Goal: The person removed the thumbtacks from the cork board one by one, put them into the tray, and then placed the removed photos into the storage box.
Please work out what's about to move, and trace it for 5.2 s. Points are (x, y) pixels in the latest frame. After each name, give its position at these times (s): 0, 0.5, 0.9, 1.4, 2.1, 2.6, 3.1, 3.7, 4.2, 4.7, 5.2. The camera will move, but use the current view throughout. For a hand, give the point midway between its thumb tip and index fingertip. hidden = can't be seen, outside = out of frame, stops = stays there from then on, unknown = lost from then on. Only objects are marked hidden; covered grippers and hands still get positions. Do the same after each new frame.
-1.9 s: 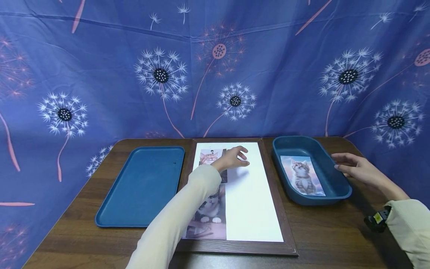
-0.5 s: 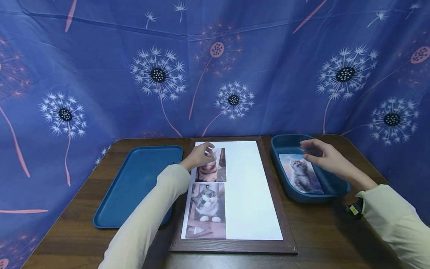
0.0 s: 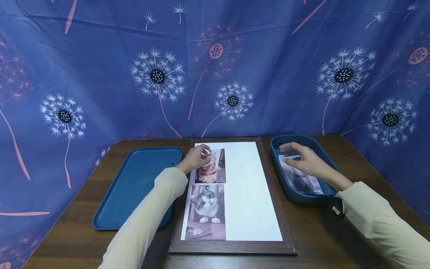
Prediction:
right hand: (288, 155) (271, 158) (258, 162) (245, 166) (234, 169) (228, 169) (224, 172) stops

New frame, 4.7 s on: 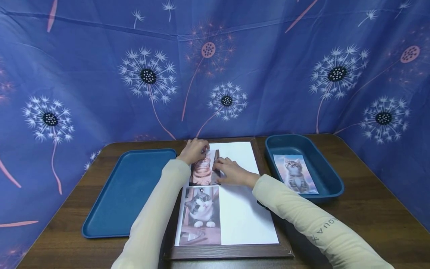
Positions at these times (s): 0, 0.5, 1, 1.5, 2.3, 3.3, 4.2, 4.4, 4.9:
small dark thumbtack: (205, 152) (205, 151) (205, 152) (205, 151) (198, 149) (176, 151) (169, 158) stops
left hand: (211, 153) (211, 153) (210, 152) (210, 151) (202, 148) (179, 151) (172, 158) stops

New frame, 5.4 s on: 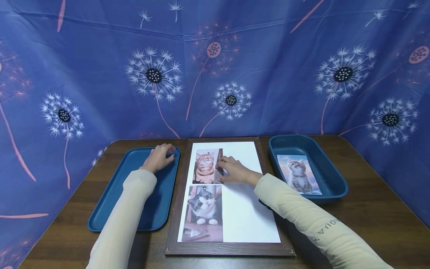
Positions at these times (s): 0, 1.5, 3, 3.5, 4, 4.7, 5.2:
left hand: (177, 154) (205, 153) stops
right hand: (220, 175) (221, 175) (220, 175) (220, 175) (221, 173) (232, 167) (244, 168)

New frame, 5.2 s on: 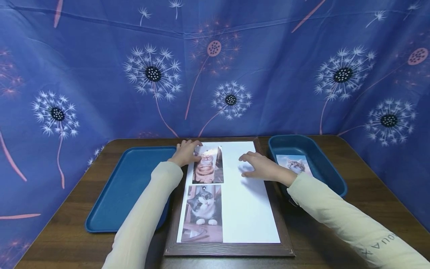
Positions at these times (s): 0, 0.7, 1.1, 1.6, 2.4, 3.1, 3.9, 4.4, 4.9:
orange cat photo: (208, 164) (208, 164) (208, 163) (208, 161) (212, 157) (225, 155) (249, 154) (266, 154) (280, 157)
left hand: (205, 152) (206, 150) (206, 148) (206, 146) (208, 140) (222, 136) (244, 134) (260, 135) (272, 138)
right hand: (245, 169) (264, 163) (277, 158) (296, 155) (324, 152) (332, 155) stops

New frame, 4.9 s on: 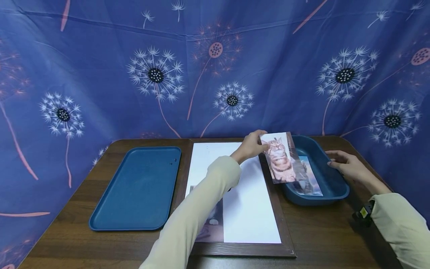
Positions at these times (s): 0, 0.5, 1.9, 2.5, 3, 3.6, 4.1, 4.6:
orange cat photo: (282, 158) (289, 164) (295, 174) (296, 176) (298, 176) (304, 178) stops
left hand: (273, 138) (280, 144) (287, 155) (289, 158) (294, 163) (299, 173) (293, 165) (272, 165)

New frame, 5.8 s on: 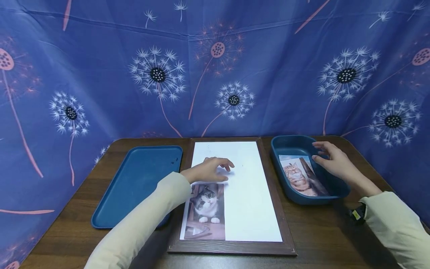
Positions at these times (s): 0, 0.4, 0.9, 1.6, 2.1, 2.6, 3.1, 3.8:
left hand: (235, 174) (227, 176) (220, 178) (214, 184) (213, 186) stops
right hand: (319, 150) (298, 153) (275, 162) (249, 183) (235, 198) (226, 207) (223, 212) (222, 216)

